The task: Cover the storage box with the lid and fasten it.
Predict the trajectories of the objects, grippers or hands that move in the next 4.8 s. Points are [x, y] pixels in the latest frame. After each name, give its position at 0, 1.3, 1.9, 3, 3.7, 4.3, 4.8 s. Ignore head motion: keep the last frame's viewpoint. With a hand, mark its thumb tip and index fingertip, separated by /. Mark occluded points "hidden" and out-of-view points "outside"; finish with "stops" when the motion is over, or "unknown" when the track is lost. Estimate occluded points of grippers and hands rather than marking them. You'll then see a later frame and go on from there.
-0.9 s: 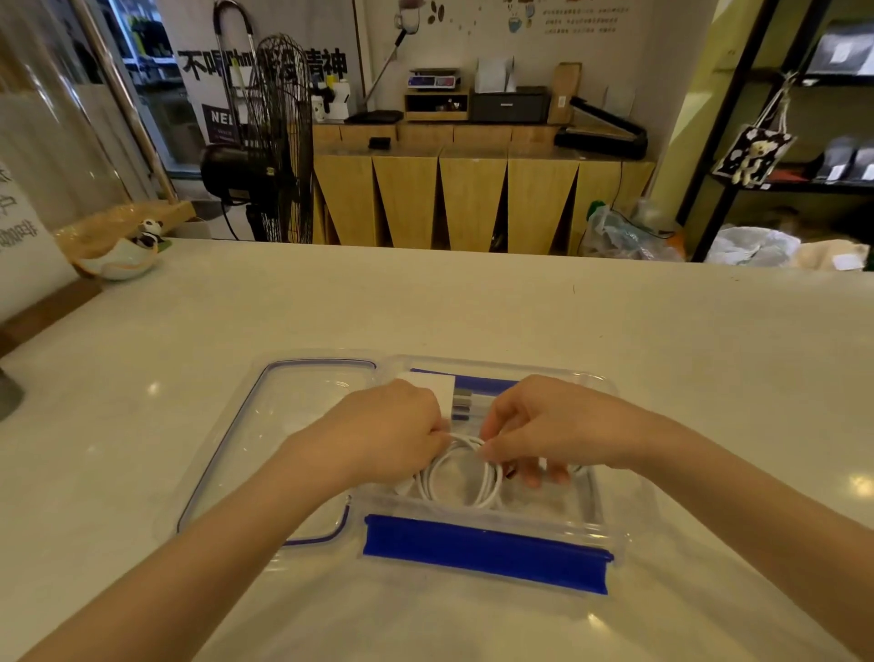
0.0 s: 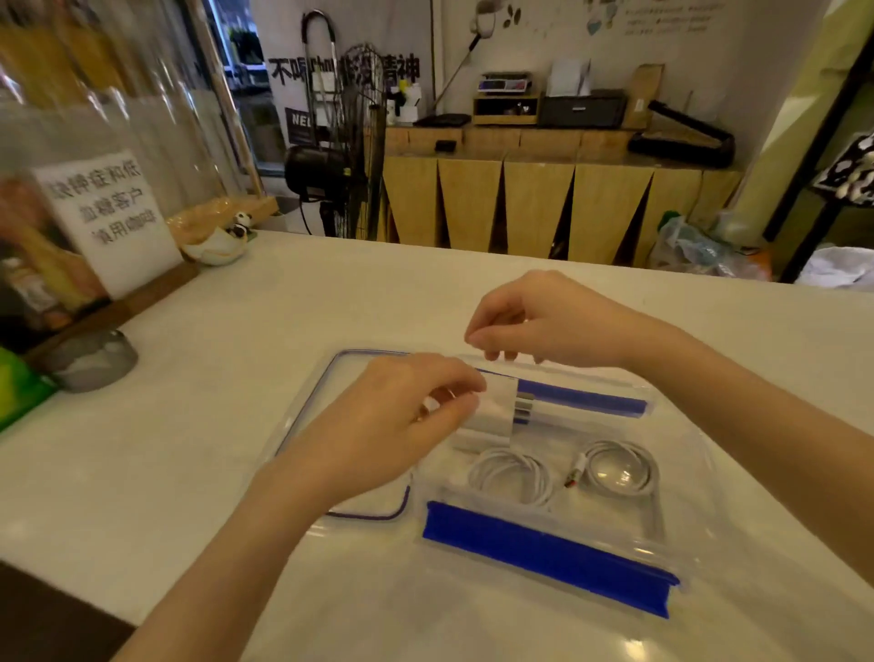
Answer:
clear plastic lid with blue seal: [348, 431] [420, 250] [578, 424] [554, 427] [558, 434] [563, 428] [551, 421]
left hand: [484, 393]/[504, 383] [377, 268]/[378, 240] [560, 506]/[584, 467] [531, 568]/[557, 451] [543, 521]/[555, 453] [555, 445]/[565, 441] [524, 350]/[511, 333]
right hand: [468, 333]/[460, 340] [534, 201]/[513, 199] [685, 391]/[688, 355] [580, 576]/[576, 453] [600, 517]/[575, 451] [600, 449]/[572, 437] [563, 349]/[558, 331]

